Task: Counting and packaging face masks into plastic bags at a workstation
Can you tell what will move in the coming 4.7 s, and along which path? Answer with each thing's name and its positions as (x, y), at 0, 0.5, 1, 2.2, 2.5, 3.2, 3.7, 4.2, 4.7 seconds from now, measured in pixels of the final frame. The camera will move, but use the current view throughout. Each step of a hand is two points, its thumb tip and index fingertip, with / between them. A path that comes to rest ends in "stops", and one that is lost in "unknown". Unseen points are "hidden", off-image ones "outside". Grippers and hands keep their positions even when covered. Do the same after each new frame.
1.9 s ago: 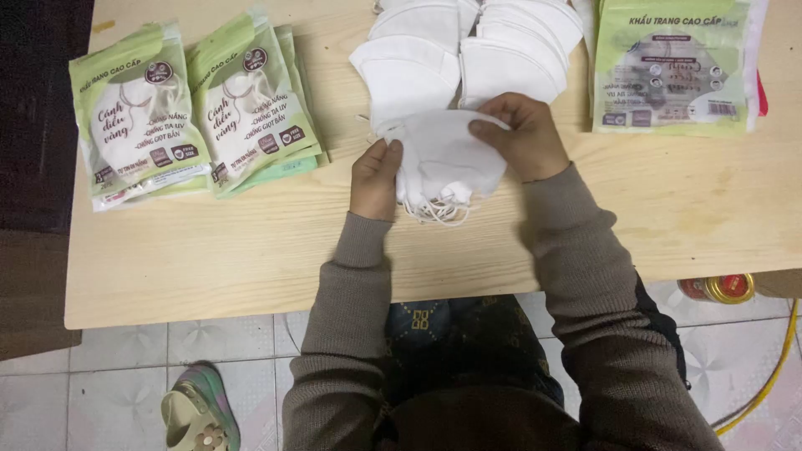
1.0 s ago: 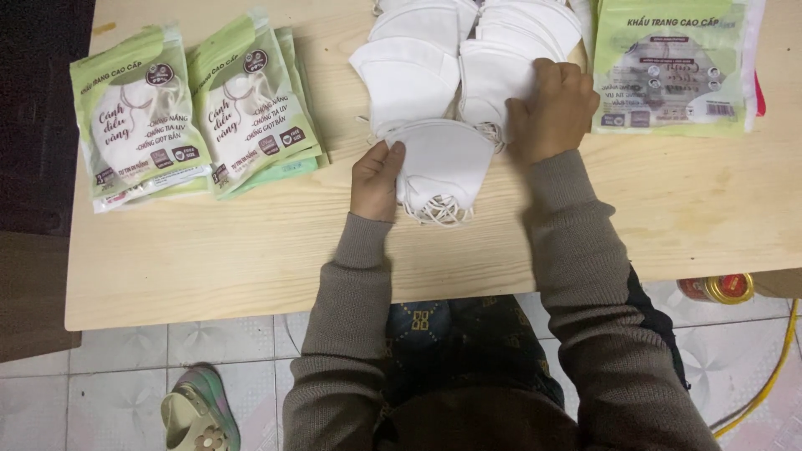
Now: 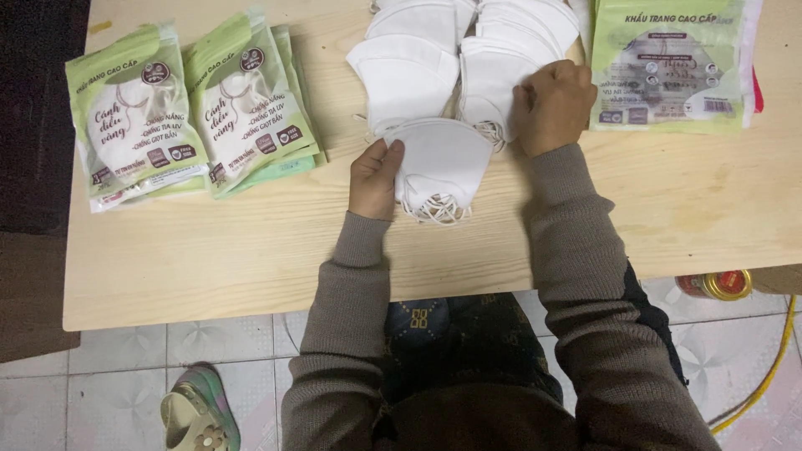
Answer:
white face mask: (497, 76) (496, 77) (476, 130) hidden hidden hidden hidden hidden hidden
white face mask: hidden hidden hidden (497, 77) (497, 79) (460, 135) (443, 158) hidden hidden
white face mask: hidden hidden hidden hidden hidden hidden (500, 70) (493, 81) (520, 76)
left hand: (402, 144)/(404, 158) (400, 145)/(396, 168) (401, 145)/(389, 170) (404, 147)/(399, 127) (404, 151)/(382, 116) (397, 142)/(404, 134) (398, 146)/(399, 137) (401, 147)/(403, 137) (393, 145)/(393, 132)
right hand: (520, 91)/(526, 89) (520, 90)/(526, 78) (495, 122)/(506, 100) (516, 103)/(531, 82) (520, 102)/(537, 68) (484, 111)/(486, 106) (491, 100)/(488, 103) (512, 97)/(526, 74) (532, 94)/(540, 75)

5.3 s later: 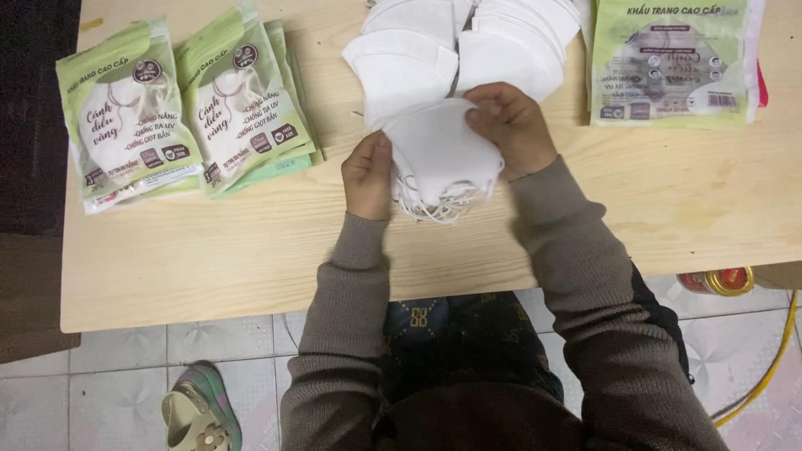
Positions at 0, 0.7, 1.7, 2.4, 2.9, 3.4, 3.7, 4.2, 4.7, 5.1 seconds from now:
stack of white face masks: (435, 172) (435, 163) (439, 172) (441, 177) (396, 153) (380, 153) (411, 144) (412, 137) (420, 160) (432, 165)
bunch of white face masks: hidden hidden hidden hidden (452, 170) (449, 161) (501, 87) (491, 102) hidden hidden
white face mask: hidden hidden hidden hidden hidden hidden hidden (496, 61) (441, 161) (435, 165)
left hand: (386, 141)/(393, 129) (380, 137)/(393, 127) (404, 146)/(411, 135) (423, 155)/(427, 144) (334, 136)/(343, 133) (336, 136)/(342, 135) (360, 135)/(361, 126) (367, 136)/(372, 121) (386, 136)/(394, 120) (404, 144)/(407, 123)
right hand: (469, 115)/(470, 100) (448, 128)/(453, 106) (457, 133)/(456, 128) (435, 143)/(433, 138) (433, 150)/(432, 122) (444, 166)/(447, 115) (504, 98)/(540, 38) (512, 89)/(519, 62) (442, 139)/(447, 132) (436, 142)/(441, 136)

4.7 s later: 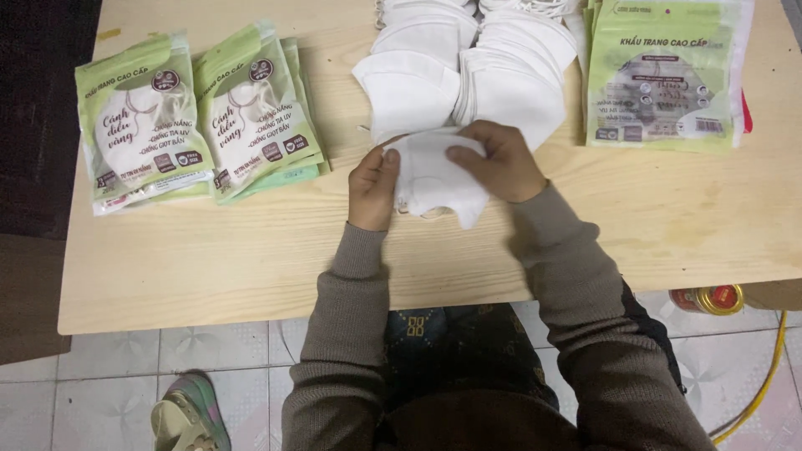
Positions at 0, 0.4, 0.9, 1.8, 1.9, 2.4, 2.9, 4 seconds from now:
white face mask: hidden (510, 100) (510, 100) (522, 91) (510, 106) (442, 173) hidden hidden
white face mask: hidden hidden hidden hidden hidden (513, 98) (513, 98) (456, 164)
left hand: (392, 149)/(400, 134) (409, 157)/(412, 137) (392, 153)/(398, 138) (393, 153)/(399, 139) (394, 151)/(402, 141) (389, 147)/(401, 136) (401, 155)/(406, 142) (385, 149)/(393, 138)
right hand: (446, 153)/(451, 147) (440, 157)/(444, 151) (511, 116)/(536, 83) (561, 80)/(569, 85) (543, 87)/(556, 91) (451, 151)/(456, 140) (519, 115)/(548, 74) (469, 137)/(479, 123)

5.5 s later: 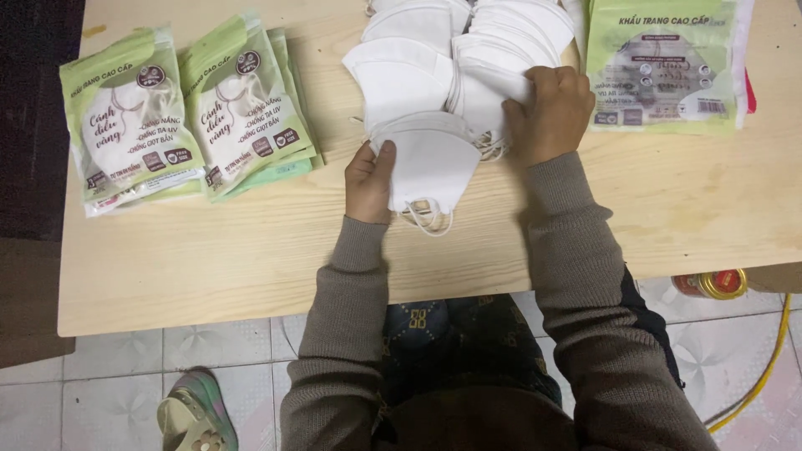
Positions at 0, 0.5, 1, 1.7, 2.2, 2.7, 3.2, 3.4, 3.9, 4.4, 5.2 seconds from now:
stack of white face masks: (429, 163) (429, 163) (425, 167) (420, 177) (425, 163) (436, 164) (435, 165) (425, 180) (436, 166) (434, 167) (428, 180)
white face mask: (494, 90) (509, 79) (434, 154) (446, 134) (425, 156) hidden hidden hidden hidden hidden hidden
white face mask: hidden hidden hidden hidden (501, 82) (501, 82) (507, 79) (459, 136) (439, 165) hidden hidden
white face mask: hidden hidden hidden hidden hidden hidden hidden hidden (490, 68) (490, 81) (449, 148)
left hand: (390, 144)/(396, 133) (389, 145)/(393, 133) (377, 140)/(388, 130) (377, 141)/(389, 132) (382, 139)/(389, 128) (398, 152)/(367, 112) (404, 151)/(407, 136) (388, 141)/(401, 134) (394, 146)/(401, 139) (394, 152)/(404, 136) (385, 145)/(401, 150)
right hand: (508, 105)/(528, 77) (540, 74)/(551, 76) (448, 137)/(457, 115) (478, 108)/(480, 102) (439, 135)/(446, 129) (512, 106)/(542, 63) (537, 72)/(549, 79) (486, 109)/(494, 106) (494, 91)/(496, 94) (511, 103)/(533, 77) (470, 124)/(476, 121)

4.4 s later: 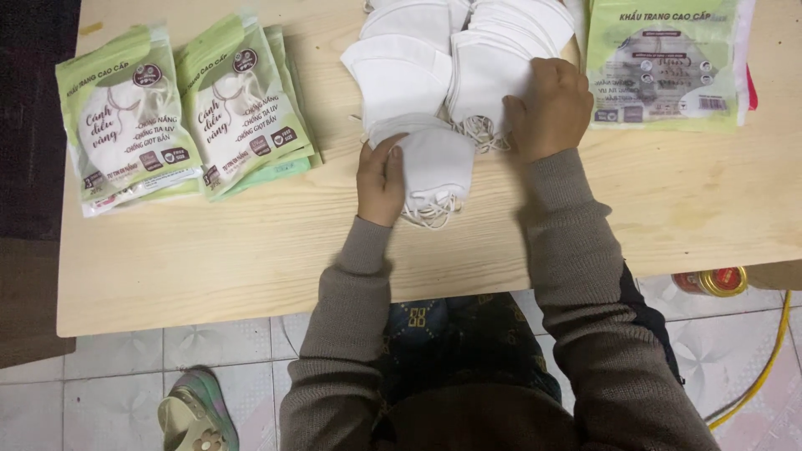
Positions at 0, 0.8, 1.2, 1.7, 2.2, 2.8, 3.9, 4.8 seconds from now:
stack of white face masks: (434, 165) (428, 179) (434, 168) (432, 166) (432, 165) (428, 181) (431, 166) (432, 169)
white face mask: (490, 78) (449, 146) (437, 156) hidden hidden hidden hidden hidden
white face mask: hidden hidden (492, 72) (492, 72) (488, 81) (450, 144) (433, 155) hidden
white face mask: hidden hidden hidden hidden hidden (498, 67) (488, 73) (435, 151)
left hand: (393, 150)/(403, 134) (384, 143)/(400, 149) (382, 143)/(391, 129) (387, 143)/(397, 139) (386, 143)/(397, 147) (381, 141)/(392, 134) (391, 144)/(395, 157) (381, 141)/(391, 130)
right hand: (511, 101)/(534, 74) (469, 122)/(475, 119) (445, 134)/(456, 128) (509, 97)/(526, 66) (507, 90)/(521, 91) (465, 130)/(471, 129) (508, 102)/(525, 69) (448, 133)/(458, 130)

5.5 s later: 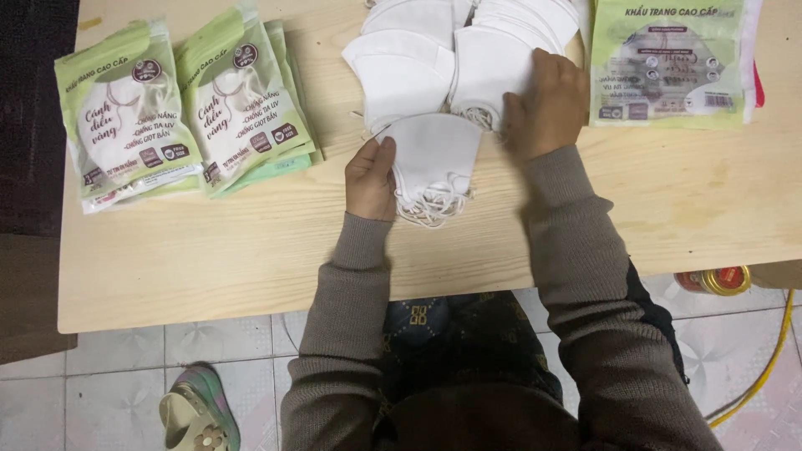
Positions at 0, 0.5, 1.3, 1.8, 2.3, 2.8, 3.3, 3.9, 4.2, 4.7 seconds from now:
white face mask: (491, 68) (488, 70) (487, 107) (440, 155) (439, 153) hidden hidden hidden hidden hidden
white face mask: hidden hidden hidden (497, 64) (497, 64) (497, 64) (487, 70) (506, 58) (447, 124) (425, 145)
left hand: (391, 140)/(399, 139) (391, 141)/(398, 147) (393, 141)/(398, 154) (389, 140)/(399, 135) (401, 140)/(405, 130) (396, 142)/(401, 150) (399, 143)/(405, 132) (398, 143)/(400, 157) (390, 141)/(396, 133) (378, 138)/(382, 128)
right hand: (512, 96)/(539, 52) (522, 92)/(528, 64) (528, 76)/(526, 77) (466, 128)/(467, 120) (460, 134)/(461, 125) (512, 93)/(535, 56) (519, 99)/(528, 61) (526, 73)/(541, 67) (469, 130)/(473, 81) (442, 153)/(445, 113)

